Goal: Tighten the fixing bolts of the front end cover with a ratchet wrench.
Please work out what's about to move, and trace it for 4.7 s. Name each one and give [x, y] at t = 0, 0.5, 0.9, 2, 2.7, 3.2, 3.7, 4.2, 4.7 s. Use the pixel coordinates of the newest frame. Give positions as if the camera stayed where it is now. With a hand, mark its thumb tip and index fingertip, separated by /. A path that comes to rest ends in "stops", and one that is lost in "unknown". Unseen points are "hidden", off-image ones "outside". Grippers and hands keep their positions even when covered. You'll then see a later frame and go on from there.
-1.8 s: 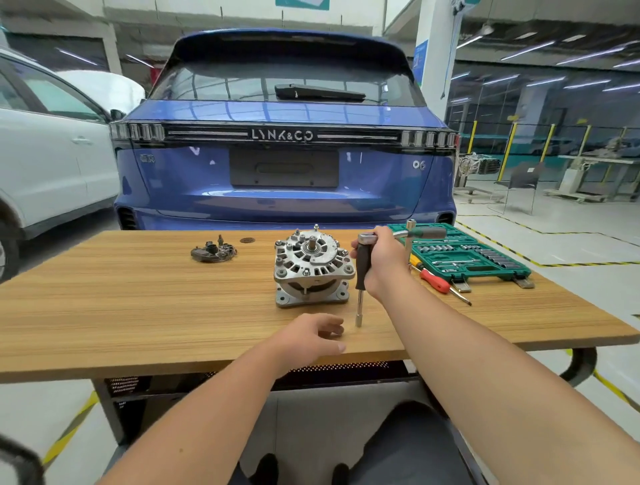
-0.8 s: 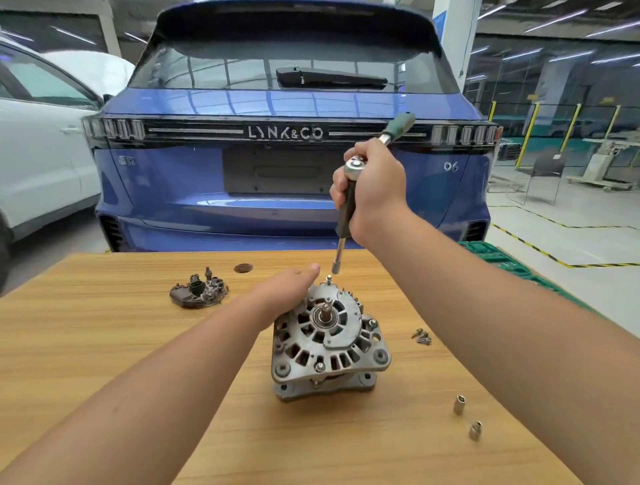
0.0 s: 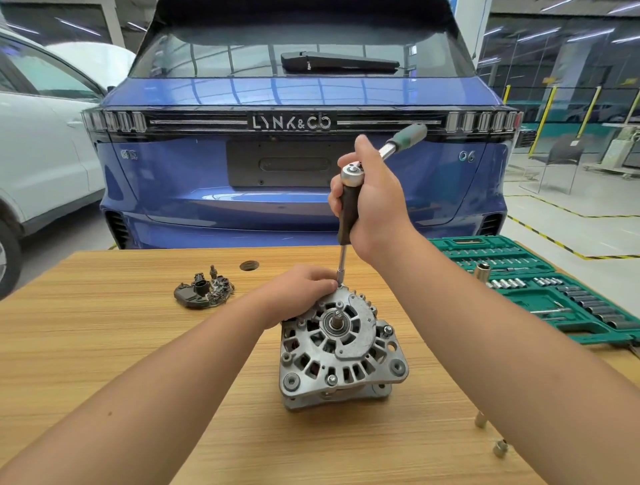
green-handled ratchet wrench with extension driver: [355, 172] [344, 198] [370, 183] [612, 250] [558, 275] [545, 282] [610, 216] [562, 277] [561, 295]
small steel socket: [340, 277] hidden hidden [517, 371] [486, 378] [462, 373] [444, 367] [452, 370] [458, 374]
left hand: [334, 282]/[341, 292] [356, 265]/[359, 279] [355, 265]/[356, 278] [513, 357]/[492, 369] [483, 364]/[466, 378] [473, 367]/[458, 378] [456, 366]/[443, 356] [458, 379]/[448, 344] [487, 416]/[492, 398]
right hand: [354, 143]/[341, 166] [335, 195]/[321, 184] [336, 174]/[344, 162] [561, 204]/[572, 232] [519, 237]/[523, 261] [511, 242]/[515, 264] [563, 170]/[570, 195] [518, 240]/[525, 260] [517, 259]/[525, 277]

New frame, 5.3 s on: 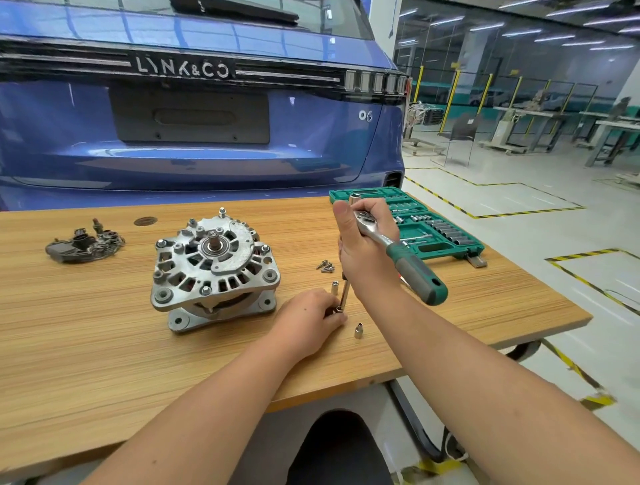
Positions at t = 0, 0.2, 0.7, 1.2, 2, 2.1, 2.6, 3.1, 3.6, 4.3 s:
green-handled ratchet wrench with extension driver: [368, 226] [366, 228] [360, 226] [389, 201] [403, 201] [401, 202] [399, 198] [370, 168] [280, 117] [225, 69]
silver alternator: [215, 270] [215, 270] [215, 270] [215, 270] [215, 270] [215, 270] [215, 270] [215, 270] [217, 267] [231, 273]
small steel socket: [338, 313] [339, 312] [339, 310] [343, 292] [362, 285] [361, 287] [360, 284] [325, 271] [248, 246] [204, 188]
left hand: [346, 311]/[339, 308] [345, 312]/[339, 316] [346, 304]/[337, 300] [370, 327]/[359, 323] [378, 332]/[343, 289] [376, 329]/[342, 287] [373, 331]/[345, 284] [354, 358]/[330, 276] [250, 274]/[242, 251] [233, 237]/[200, 205]
right hand: [339, 202]/[351, 214] [336, 205]/[347, 216] [324, 205]/[336, 216] [362, 173]/[366, 190] [375, 172]/[380, 187] [374, 173]/[379, 189] [370, 168]/[376, 184] [342, 129]/[341, 158] [248, 55]/[241, 106] [215, 61]/[205, 81]

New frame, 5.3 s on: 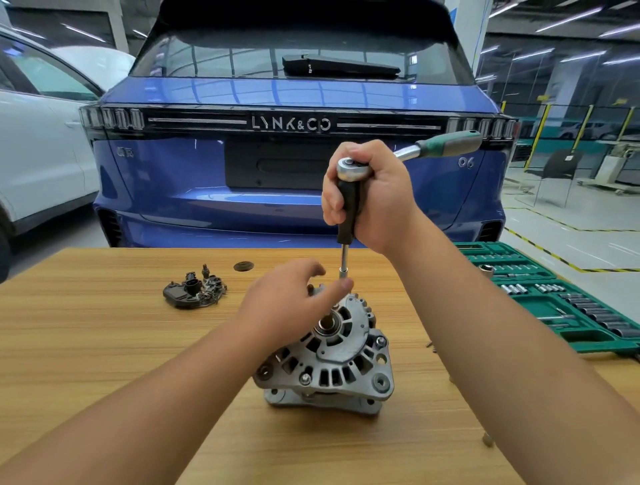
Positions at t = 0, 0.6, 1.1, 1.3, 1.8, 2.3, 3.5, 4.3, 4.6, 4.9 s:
green-handled ratchet wrench with extension driver: [357, 167] [346, 188] [338, 172] [349, 168] [367, 174] [353, 192] [383, 180] [358, 191] [395, 181] [376, 181]
silver alternator: [324, 349] [319, 349] [340, 350] stops
left hand: [352, 276]/[329, 267] [349, 267]/[345, 291] [345, 262]/[347, 276] [348, 264]/[352, 277] [344, 258]/[347, 284] [335, 253]/[346, 269] [337, 249]/[348, 279] [338, 246]/[348, 283] [345, 254]/[350, 282] [340, 248]/[354, 278]
right hand: [343, 156]/[331, 179] [313, 165]/[305, 162] [322, 172]/[323, 172] [323, 166]/[348, 193] [370, 156]/[376, 160] [357, 196]/[323, 159] [353, 179]/[364, 174] [354, 183]/[346, 163] [373, 162]/[375, 158] [373, 170]/[359, 161]

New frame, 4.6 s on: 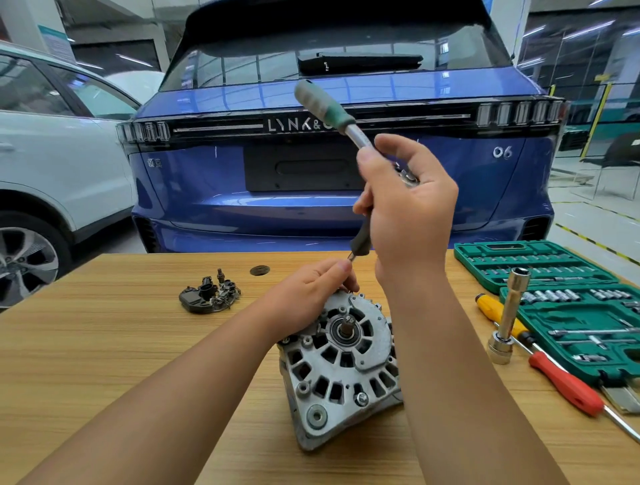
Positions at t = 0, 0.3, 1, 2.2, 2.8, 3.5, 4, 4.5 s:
green-handled ratchet wrench with extension driver: [395, 172] [373, 173] [361, 175] [359, 175] [354, 177] [355, 174] [352, 171] [368, 170]
left hand: [349, 257]/[358, 288] [343, 250]/[361, 284] [339, 247]/[357, 288] [346, 249]/[359, 285] [335, 240]/[359, 281] [336, 240]/[357, 286] [340, 239]/[366, 278] [350, 252]/[362, 277]
right hand: [369, 152]/[369, 147] [369, 161]/[352, 152] [347, 211]/[333, 145] [358, 163]/[343, 160] [330, 183]/[333, 167] [358, 165]/[342, 139] [322, 169]/[350, 142] [348, 157]/[351, 145]

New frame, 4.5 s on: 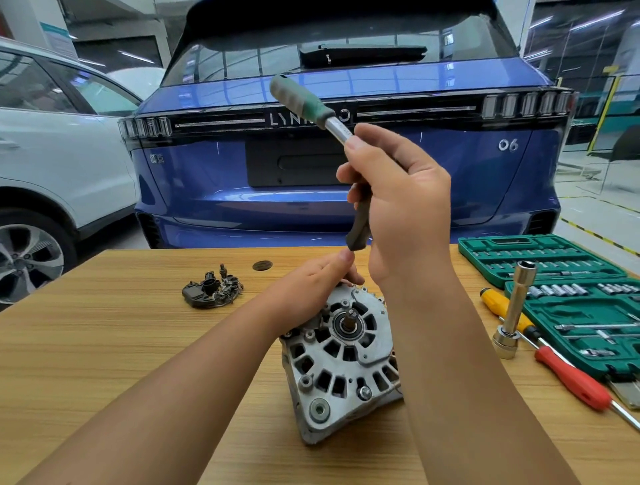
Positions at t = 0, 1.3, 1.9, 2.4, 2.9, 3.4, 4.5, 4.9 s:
green-handled ratchet wrench with extension driver: [370, 160] [349, 162] [352, 166] [381, 167] [339, 174] [359, 161] [361, 169] [361, 160]
left hand: [352, 246]/[365, 271] [340, 237]/[360, 282] [338, 253]/[354, 279] [342, 242]/[360, 275] [353, 249]/[358, 288] [338, 241]/[362, 270] [341, 248]/[358, 269] [344, 243]/[364, 276]
right hand: [349, 147]/[352, 134] [358, 186]/[328, 131] [356, 172]/[349, 128] [350, 152]/[352, 138] [332, 158]/[332, 146] [359, 151]/[366, 145] [330, 158]/[337, 148] [355, 137]/[352, 135]

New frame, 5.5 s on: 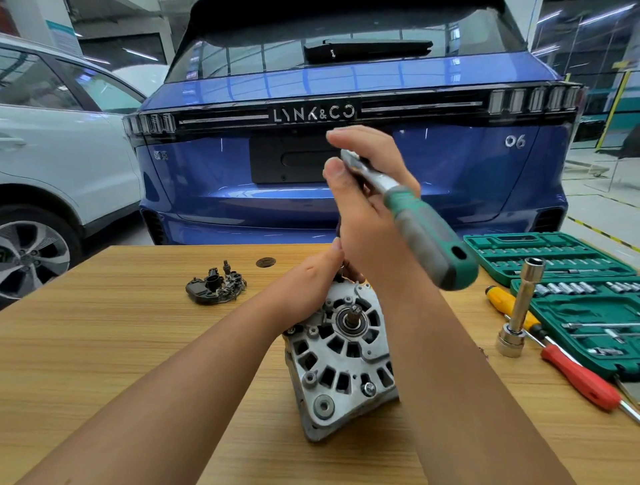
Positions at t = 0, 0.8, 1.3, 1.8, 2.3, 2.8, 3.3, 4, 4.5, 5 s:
green-handled ratchet wrench with extension driver: [357, 165] [354, 158] [360, 165] [353, 163] [390, 156] [376, 159] [369, 164] [389, 158] [372, 161] [360, 161]
left hand: [338, 235]/[356, 263] [346, 229]/[364, 273] [343, 235]/[361, 268] [344, 245]/[360, 271] [353, 243]/[371, 266] [343, 229]/[373, 273] [346, 230]/[362, 277] [352, 236]/[371, 272] [346, 231]/[368, 281] [340, 243]/[361, 258]
right hand: [334, 167]/[333, 137] [355, 148]/[351, 124] [333, 172]/[346, 137] [311, 170]/[340, 133] [358, 142]/[363, 129] [347, 161]/[381, 156] [384, 156]/[343, 132] [355, 139]/[362, 126] [368, 156]/[382, 143] [341, 167]/[349, 148]

